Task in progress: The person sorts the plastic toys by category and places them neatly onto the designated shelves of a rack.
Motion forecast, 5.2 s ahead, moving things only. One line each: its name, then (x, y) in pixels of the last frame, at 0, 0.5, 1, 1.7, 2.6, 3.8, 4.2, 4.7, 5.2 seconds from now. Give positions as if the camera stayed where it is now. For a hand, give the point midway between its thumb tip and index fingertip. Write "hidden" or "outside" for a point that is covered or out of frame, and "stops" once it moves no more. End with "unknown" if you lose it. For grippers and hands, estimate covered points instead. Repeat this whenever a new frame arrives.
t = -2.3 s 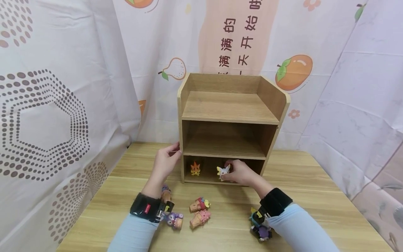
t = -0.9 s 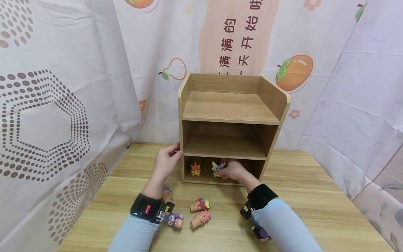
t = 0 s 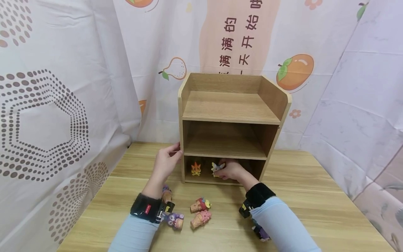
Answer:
right hand: (220, 172) (220, 172) (220, 171) (220, 172) (231, 175) (248, 181) (255, 190) (260, 203) (265, 211)

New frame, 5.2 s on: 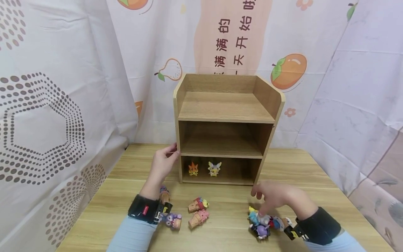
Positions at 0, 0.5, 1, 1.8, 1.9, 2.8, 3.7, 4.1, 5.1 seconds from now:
yellow figurine with gray hood and teal cape: (258, 217) (258, 217) (255, 216) (253, 208) (253, 207) (253, 207) (248, 197) (250, 196) (247, 193)
right hand: (261, 208) (263, 214) (263, 217) (259, 209) (259, 208) (259, 209) (252, 196) stops

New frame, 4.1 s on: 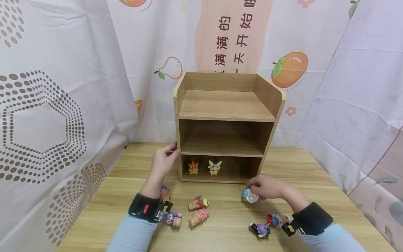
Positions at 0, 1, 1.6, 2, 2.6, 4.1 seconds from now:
yellow figurine with gray hood and teal cape: (250, 195) (247, 192) (248, 192) (248, 192) (245, 183) (239, 168)
right hand: (253, 193) (250, 192) (253, 195) (252, 195) (248, 184) (244, 171)

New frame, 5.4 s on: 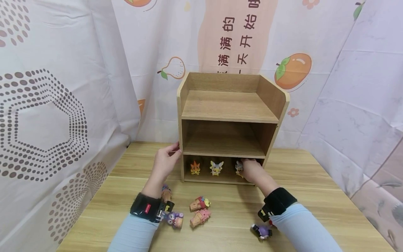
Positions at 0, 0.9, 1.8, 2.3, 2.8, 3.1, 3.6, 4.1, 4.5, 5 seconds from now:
right hand: (244, 167) (244, 169) (248, 170) (255, 176) (262, 188) (267, 196) (275, 205) (279, 215) (281, 223) (281, 228)

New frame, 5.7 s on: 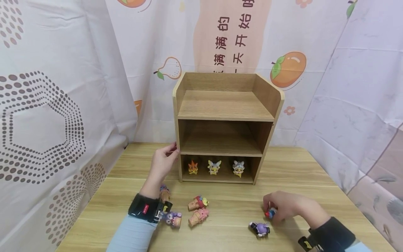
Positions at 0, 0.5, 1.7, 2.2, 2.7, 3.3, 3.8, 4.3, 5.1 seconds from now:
ice cream cone toy with blue and red top: (272, 213) (270, 210) (255, 183) (242, 169) (235, 157) (226, 144) (212, 135) (202, 135) (192, 137)
right hand: (277, 219) (276, 216) (254, 186) (244, 173) (238, 159) (228, 145) (215, 134) (205, 132) (194, 134)

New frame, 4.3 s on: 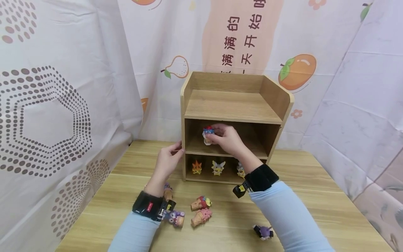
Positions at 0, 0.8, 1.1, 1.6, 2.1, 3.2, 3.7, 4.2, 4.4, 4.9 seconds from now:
ice cream cone toy with blue and red top: (208, 136) (198, 137) stops
left hand: (186, 146) (186, 146) (186, 146) (186, 146) (186, 146) (182, 140) (189, 144) (199, 154) (202, 157) (205, 165)
right hand: (211, 133) (200, 134) (199, 135) (200, 134) (200, 134) (222, 144) (253, 145) (282, 146) stops

